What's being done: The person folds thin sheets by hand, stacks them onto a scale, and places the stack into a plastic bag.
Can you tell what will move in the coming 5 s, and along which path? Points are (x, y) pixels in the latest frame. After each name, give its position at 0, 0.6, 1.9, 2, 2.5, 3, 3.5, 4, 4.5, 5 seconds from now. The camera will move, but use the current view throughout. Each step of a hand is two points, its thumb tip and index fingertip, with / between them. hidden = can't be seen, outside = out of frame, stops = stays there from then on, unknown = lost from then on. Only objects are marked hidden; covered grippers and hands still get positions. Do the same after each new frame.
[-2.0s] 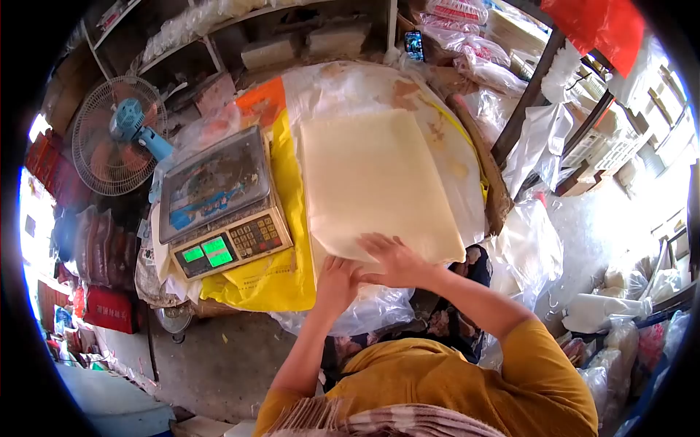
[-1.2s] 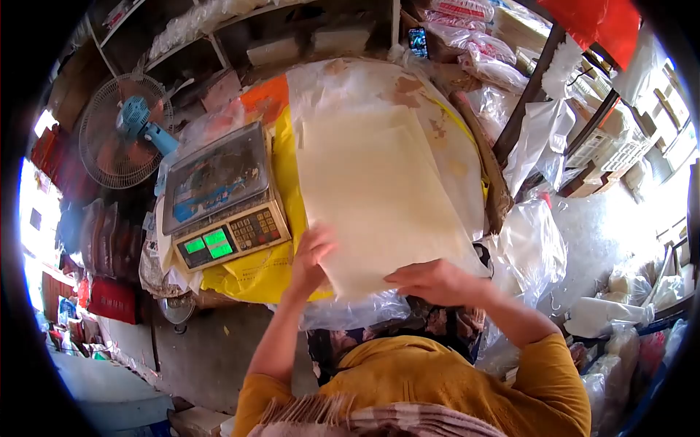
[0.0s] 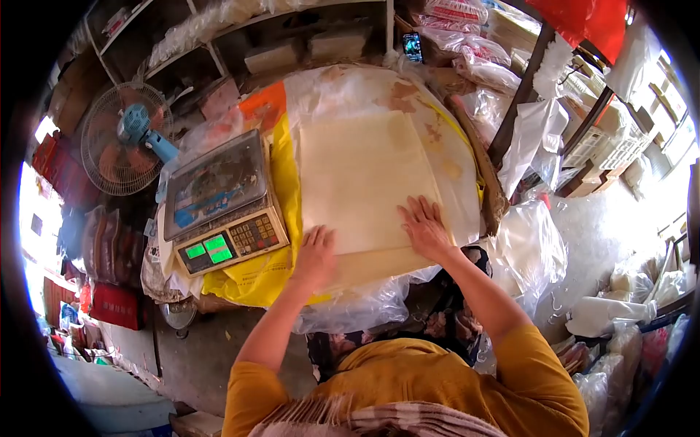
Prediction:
thin cream sheet: (366, 197) (361, 230) (373, 209) (370, 209) (325, 210) (207, 193) (207, 193) (207, 193) hidden hidden
folded cream sheet: (164, 247) (164, 247) (164, 247) (164, 247) (164, 247) (164, 247) (160, 242) (179, 168) (212, 183) (219, 185)
left hand: (336, 253)/(332, 234) (319, 248)/(306, 223) (361, 224)/(342, 200) (361, 224)/(342, 200) (335, 240)/(303, 213) (181, 209)/(173, 206) (163, 266)/(157, 259) (187, 203)/(167, 192) (209, 206)/(190, 194) (250, 234)/(224, 214)
right hand: (407, 228)/(404, 208) (413, 259)/(398, 245) (402, 202)/(410, 176) (397, 213)/(398, 187) (375, 249)/(376, 226) (380, 252)/(374, 229) (380, 252)/(377, 229) (381, 253)/(376, 230) (383, 251)/(379, 235) (343, 282)/(347, 283)

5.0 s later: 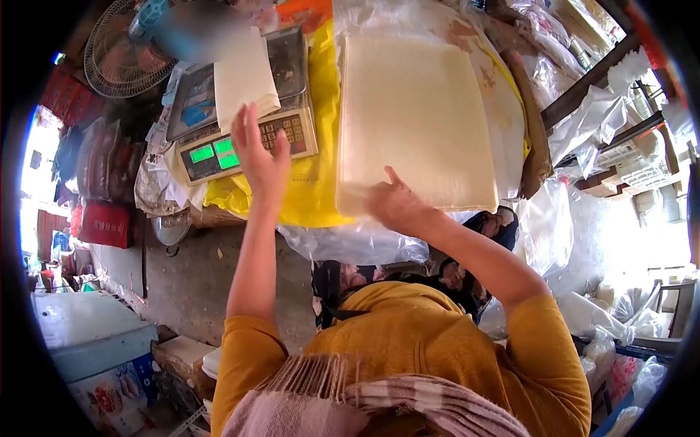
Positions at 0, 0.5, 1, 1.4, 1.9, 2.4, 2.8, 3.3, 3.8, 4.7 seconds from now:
thin cream sheet: (413, 122) (418, 118) (434, 91) (482, 44) outside (495, 174) (432, 170) (434, 147) (429, 140) (412, 137)
left hand: (279, 134)/(253, 104) (352, 189)/(359, 180) (369, 202)/(373, 186) (371, 201)/(377, 183) (371, 203)/(375, 184) (396, 212)/(414, 198) (335, 181)/(338, 177) (384, 150)/(374, 122) (396, 190)/(393, 156) (363, 187)/(361, 173)
right hand: (376, 208)/(379, 210) (380, 200)/(384, 182) (456, 173)/(463, 174) (560, 59)/(565, 62) unknown

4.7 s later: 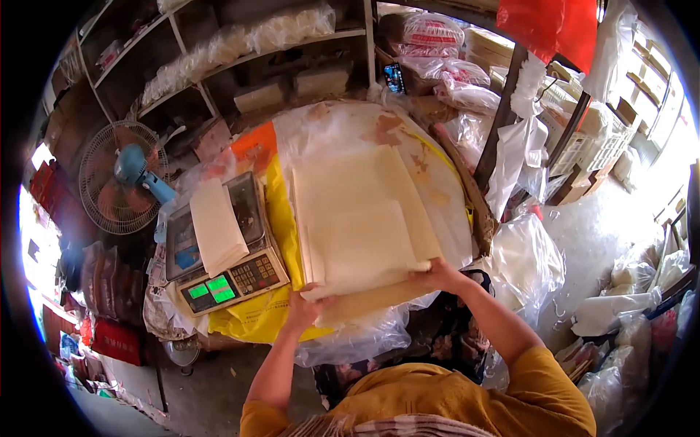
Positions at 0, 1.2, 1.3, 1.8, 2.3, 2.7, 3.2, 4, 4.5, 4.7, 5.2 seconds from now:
thin cream sheet: (361, 247) (369, 239) (369, 239) (368, 239) (358, 252) (208, 215) (216, 223) stops
left hand: (331, 300)/(327, 289) (346, 248)/(332, 227) (349, 247)/(334, 229) (351, 248)/(335, 233) (356, 282)/(344, 256) (200, 234)/(187, 213) (196, 234)/(184, 212) (222, 236)/(213, 223) (299, 305)/(287, 285) (319, 320)/(303, 299) (323, 326)/(305, 298)
right hand: (412, 279)/(406, 270) (399, 236)/(412, 226) (398, 233)/(408, 211) (395, 233)/(399, 210) (385, 259)/(384, 248) (386, 260)/(383, 249) (385, 262)/(380, 253) outside outside outside outside

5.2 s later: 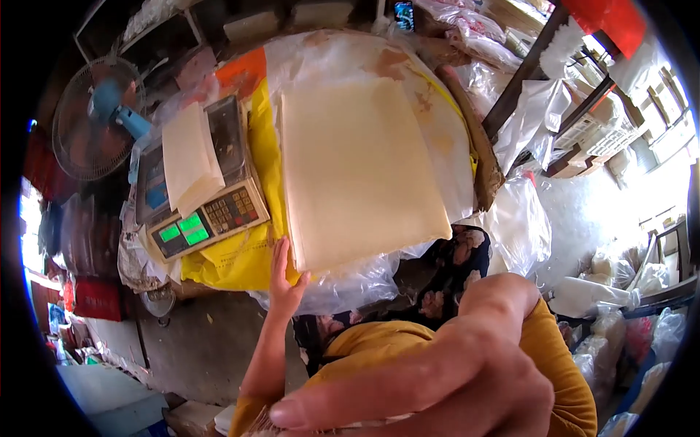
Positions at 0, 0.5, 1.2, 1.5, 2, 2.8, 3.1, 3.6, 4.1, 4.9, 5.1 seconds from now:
thin cream sheet: (361, 173) (361, 173) (361, 166) (362, 160) (377, 122) (355, 160) (356, 159) (357, 159) (341, 187) (352, 180) (357, 188)
left hand: (306, 273)/(288, 239) (306, 274)/(284, 239) (307, 274)/(287, 242) (336, 258)/(339, 231) (359, 242)/(345, 210) (302, 198)/(292, 182) (345, 216)/(331, 186) (313, 216)/(319, 200) (298, 211)/(272, 185) (332, 225)/(327, 192) (316, 213)/(303, 187)
right hand: outside (341, 258)/(330, 256) (326, 254)/(326, 253) (345, 251)/(342, 206) (408, 167)/(382, 139) (426, 174)/(428, 168) (422, 171)/(427, 158) (391, 198)/(388, 176) (398, 218)/(384, 206) (394, 219)/(387, 176) (409, 201)/(409, 181)

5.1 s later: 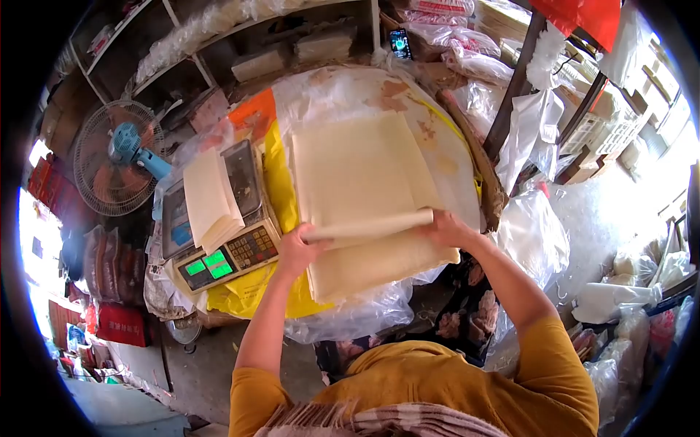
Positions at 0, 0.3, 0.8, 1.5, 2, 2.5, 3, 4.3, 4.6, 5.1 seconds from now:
thin cream sheet: (366, 222) (372, 210) (357, 207) (205, 194) stops
thin cream sheet: (355, 147) (355, 147) (355, 147) (355, 147) (355, 147) (346, 216) (345, 209) (377, 239) (366, 193) (363, 196)
left hand: (330, 247)/(316, 224) (357, 219)/(336, 198) (342, 225)/(315, 217) (194, 219)/(188, 203) (219, 211)/(215, 194) (250, 257)/(241, 228) (329, 283)/(335, 274) (315, 265)/(322, 261) (314, 242)/(302, 225) (360, 257)/(341, 227)
right hand: (414, 231)/(415, 211) (404, 199)/(413, 182) (380, 234)/(388, 214) (379, 250)/(375, 229) (364, 266)/(359, 258) (348, 290)/(350, 290) (353, 262)/(352, 245) (466, 244)/(447, 237) (439, 213)/(440, 205) (412, 214)/(413, 188)

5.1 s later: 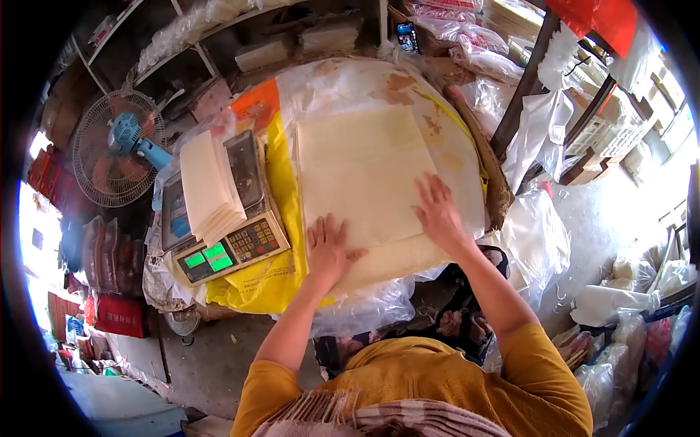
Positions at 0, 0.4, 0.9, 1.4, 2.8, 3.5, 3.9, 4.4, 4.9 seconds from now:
thin cream sheet: (370, 191) (370, 190) (366, 226) (369, 214) (385, 221) (204, 187) (213, 183) (204, 189) (204, 189)
thin cream sheet: (388, 262) (388, 262) (388, 262) (388, 262) (388, 262) (388, 262) (388, 262) (353, 206) (359, 194)
left hand: (363, 252)/(344, 221) (323, 245)/(326, 239) (324, 250)/(313, 227) (361, 257)/(346, 224) (373, 246)/(368, 231) (193, 206)/(184, 187) (212, 198)/(207, 180) (269, 260)/(272, 244) (314, 261)/(312, 253)
right hand: (418, 210)/(419, 184) (396, 229)/(393, 206) (418, 254)/(404, 241) (412, 228)/(424, 205) (391, 221)/(394, 211) (374, 230)/(373, 220) (351, 278)/(346, 275) (342, 270)/(343, 269) (348, 265)/(359, 260)

